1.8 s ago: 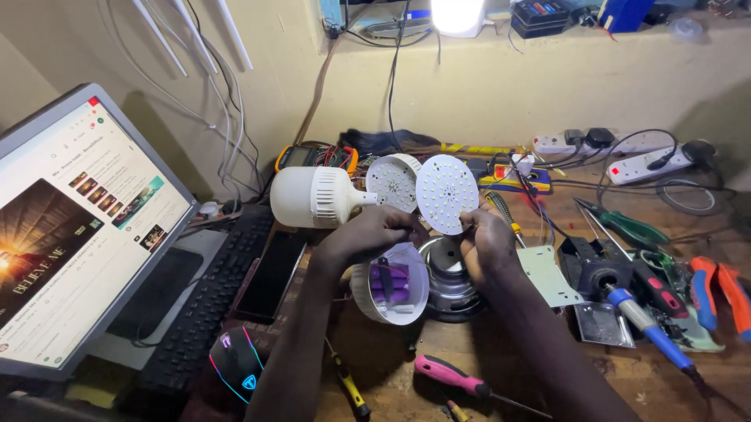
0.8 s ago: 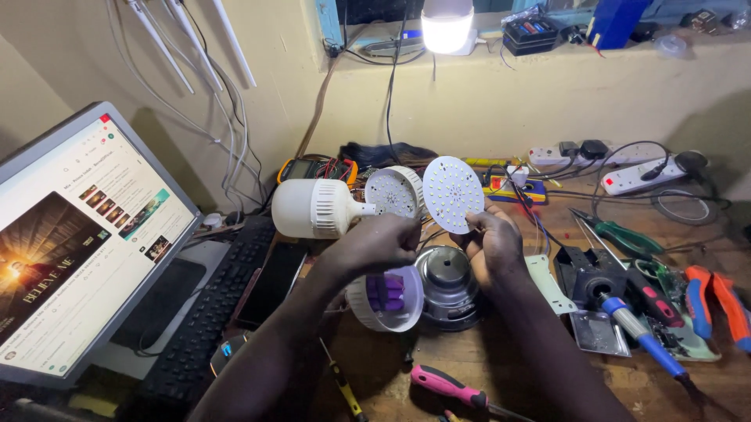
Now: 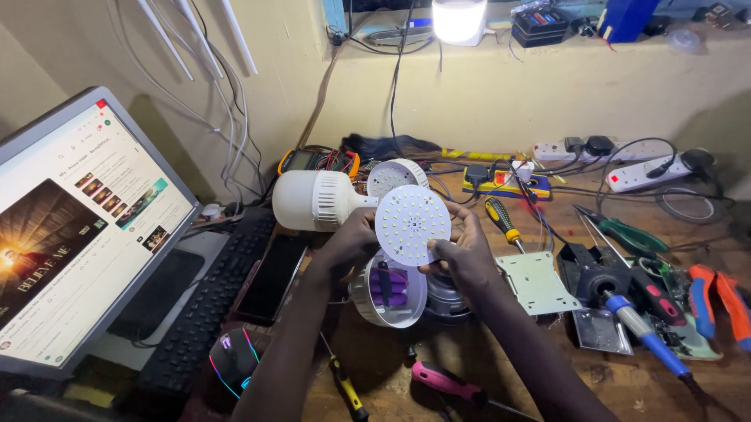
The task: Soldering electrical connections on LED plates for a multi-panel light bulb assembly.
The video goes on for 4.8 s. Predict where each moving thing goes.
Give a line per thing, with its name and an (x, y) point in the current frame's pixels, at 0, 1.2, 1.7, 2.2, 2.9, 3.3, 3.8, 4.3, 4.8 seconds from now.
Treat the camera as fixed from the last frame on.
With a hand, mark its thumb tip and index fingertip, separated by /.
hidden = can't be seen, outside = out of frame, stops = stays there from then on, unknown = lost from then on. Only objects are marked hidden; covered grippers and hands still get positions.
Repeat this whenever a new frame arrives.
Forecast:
right hand: (429, 246)/(446, 206) (427, 246)/(441, 210) (424, 246)/(440, 205) (424, 247)/(441, 204) (425, 248)/(444, 203) (430, 241)/(449, 199) (433, 235)/(438, 197) (427, 234)/(432, 196) (426, 239)/(431, 201)

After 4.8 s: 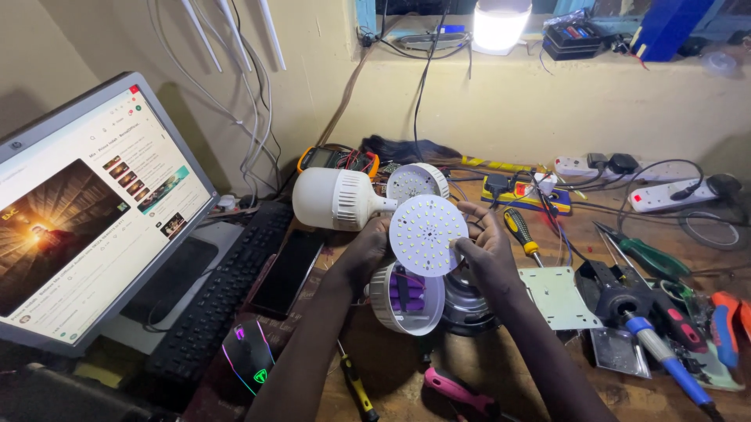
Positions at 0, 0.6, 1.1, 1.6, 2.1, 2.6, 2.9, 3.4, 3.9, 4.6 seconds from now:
left hand: (426, 245)/(426, 242) (422, 243)/(428, 245) (424, 242)/(429, 235) (414, 228)/(425, 218) (390, 204)/(414, 218) (447, 224)/(438, 223) (448, 232)/(439, 227) (415, 266)/(427, 236) (425, 255)/(440, 231) (437, 250)/(441, 209)
right hand: (449, 244)/(456, 206) (450, 245)/(456, 206) (447, 242)/(461, 205) (437, 236)/(444, 219) (438, 232)/(449, 205) (436, 237)/(453, 202) (447, 230)/(460, 202) (449, 229)/(459, 200) (451, 230)/(459, 200) (445, 231)/(453, 200)

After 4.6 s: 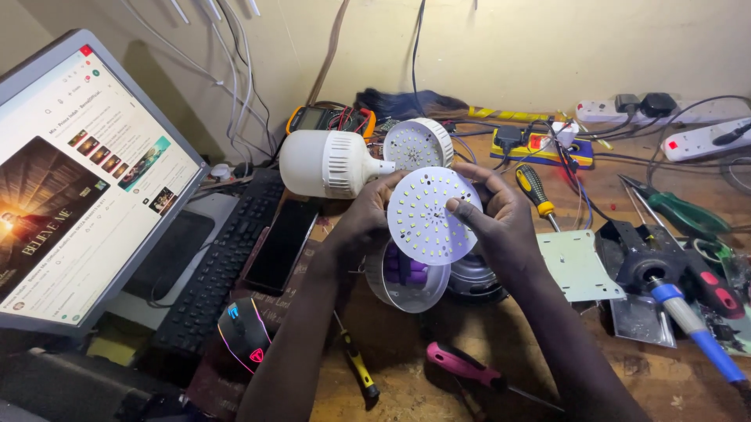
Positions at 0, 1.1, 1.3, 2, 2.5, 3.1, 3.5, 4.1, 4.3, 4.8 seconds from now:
left hand: (432, 226)/(437, 176) (407, 180)/(426, 185) (465, 203)/(448, 212) (462, 208)/(445, 213) (462, 212)/(447, 216) (463, 213)/(445, 215) (462, 212)/(445, 215) (461, 216)/(448, 220) (463, 219)/(447, 221) (453, 218)/(439, 220)
right hand: (442, 203)/(452, 164) (442, 211)/(463, 163) (450, 208)/(473, 156) (456, 207)/(473, 157) (449, 208)/(472, 157) (446, 212)/(465, 159) (452, 211)/(468, 162) (445, 218)/(464, 166) (446, 220)/(463, 168) (448, 211)/(468, 160)

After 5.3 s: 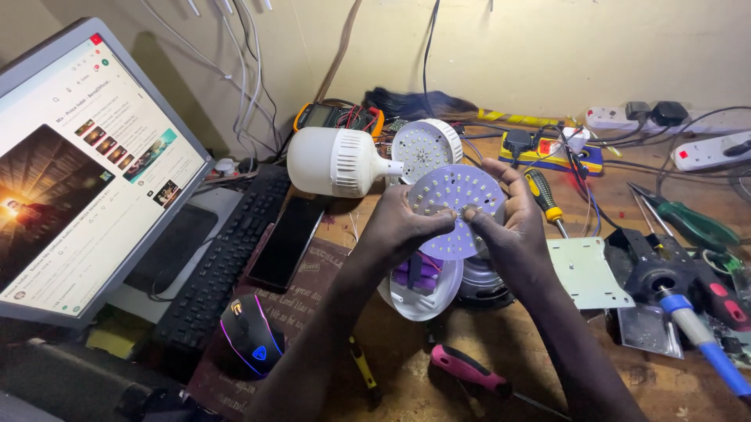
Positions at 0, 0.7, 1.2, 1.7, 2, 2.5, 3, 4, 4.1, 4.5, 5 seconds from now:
blue-handled soldering iron: (693, 326) (693, 326) (693, 326) (693, 326) (693, 326) (693, 326) (693, 326) outside outside (614, 317) (531, 301)
left hand: (465, 216)/(448, 225) (478, 210)/(462, 222) (477, 211)/(461, 223) (467, 217)/(454, 223) (472, 216)/(455, 223) (476, 216)/(459, 223) (474, 210)/(459, 219) (456, 209)/(460, 198) (456, 208)/(460, 200) (454, 202)/(459, 193) (450, 202)/(456, 202)
right hand: (461, 216)/(482, 162) (465, 212)/(491, 158) (465, 211)/(486, 164) (462, 213)/(477, 168) (457, 215)/(475, 169) (460, 212)/(477, 166) (504, 208)/(521, 164) outside outside (596, 327)/(629, 318) (510, 303)/(524, 289)

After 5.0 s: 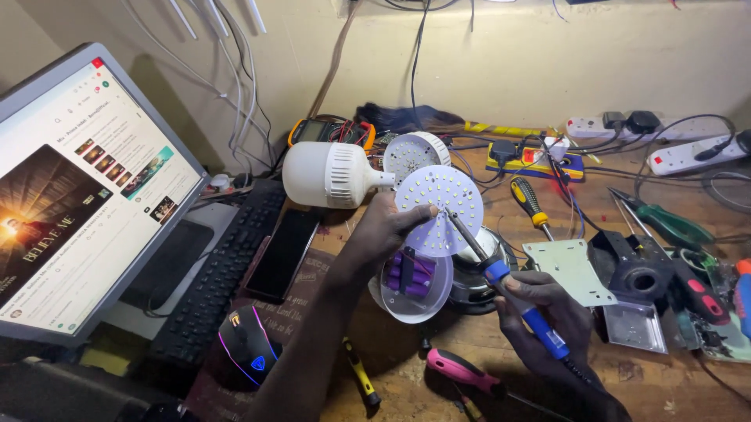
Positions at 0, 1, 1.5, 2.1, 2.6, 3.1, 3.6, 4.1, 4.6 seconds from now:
blue-handled soldering iron: (518, 298) (516, 299) (516, 300) (524, 297) (516, 300) (539, 293) (545, 270) (521, 199) (525, 198)
left hand: (439, 208)/(445, 208) (437, 209)/(445, 207) (439, 214)/(447, 209) (441, 216)/(448, 206) (441, 215)/(450, 210) (441, 216)/(445, 213) (439, 214)/(447, 207) (447, 197)/(437, 221) (431, 189)/(430, 215)
right hand: (499, 302)/(512, 288) (500, 302)/(513, 289) (501, 301)/(511, 288) (508, 301)/(523, 287) (501, 303)/(513, 291) (523, 299)/(539, 288) (529, 281)/(548, 265) (485, 215)/(517, 186) (488, 208)/(521, 185)

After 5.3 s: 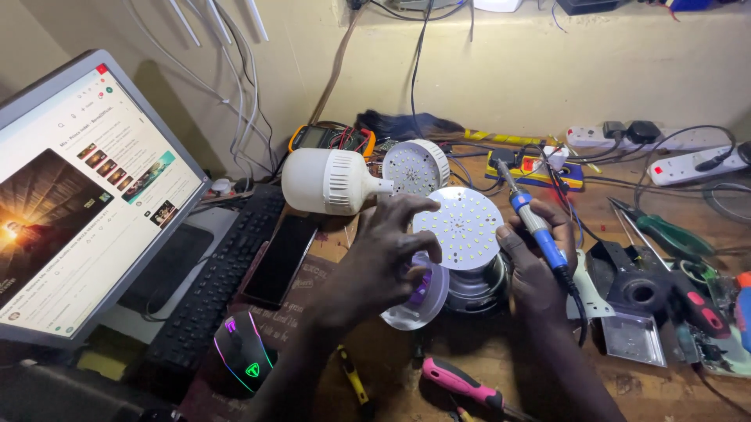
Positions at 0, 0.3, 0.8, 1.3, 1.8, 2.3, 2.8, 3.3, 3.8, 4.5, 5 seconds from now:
round white LED plate: (459, 227) (460, 227) (464, 234) (465, 238) (458, 243) stops
blue-handled soldering iron: (532, 222) (534, 221) (539, 226) (538, 228) (530, 218) (523, 210) stops
left hand: (425, 273)/(433, 263) (432, 274)/(432, 277) (412, 234)/(415, 226) (425, 221)/(428, 215) (440, 231)/(446, 214) (443, 231)/(450, 205) (446, 226)/(450, 204) (452, 235)/(455, 201) (454, 241)/(455, 206) (453, 241)/(455, 207) (453, 234)/(457, 196)
right hand: (499, 226)/(534, 204) (499, 225)/(534, 201) (506, 231)/(540, 207) (508, 236)/(539, 209) (496, 228)/(528, 200) (492, 218)/(524, 191) (490, 215)/(522, 187) (489, 212)/(523, 189) (488, 212)/(523, 186) (487, 213)/(524, 189) (484, 215)/(519, 191)

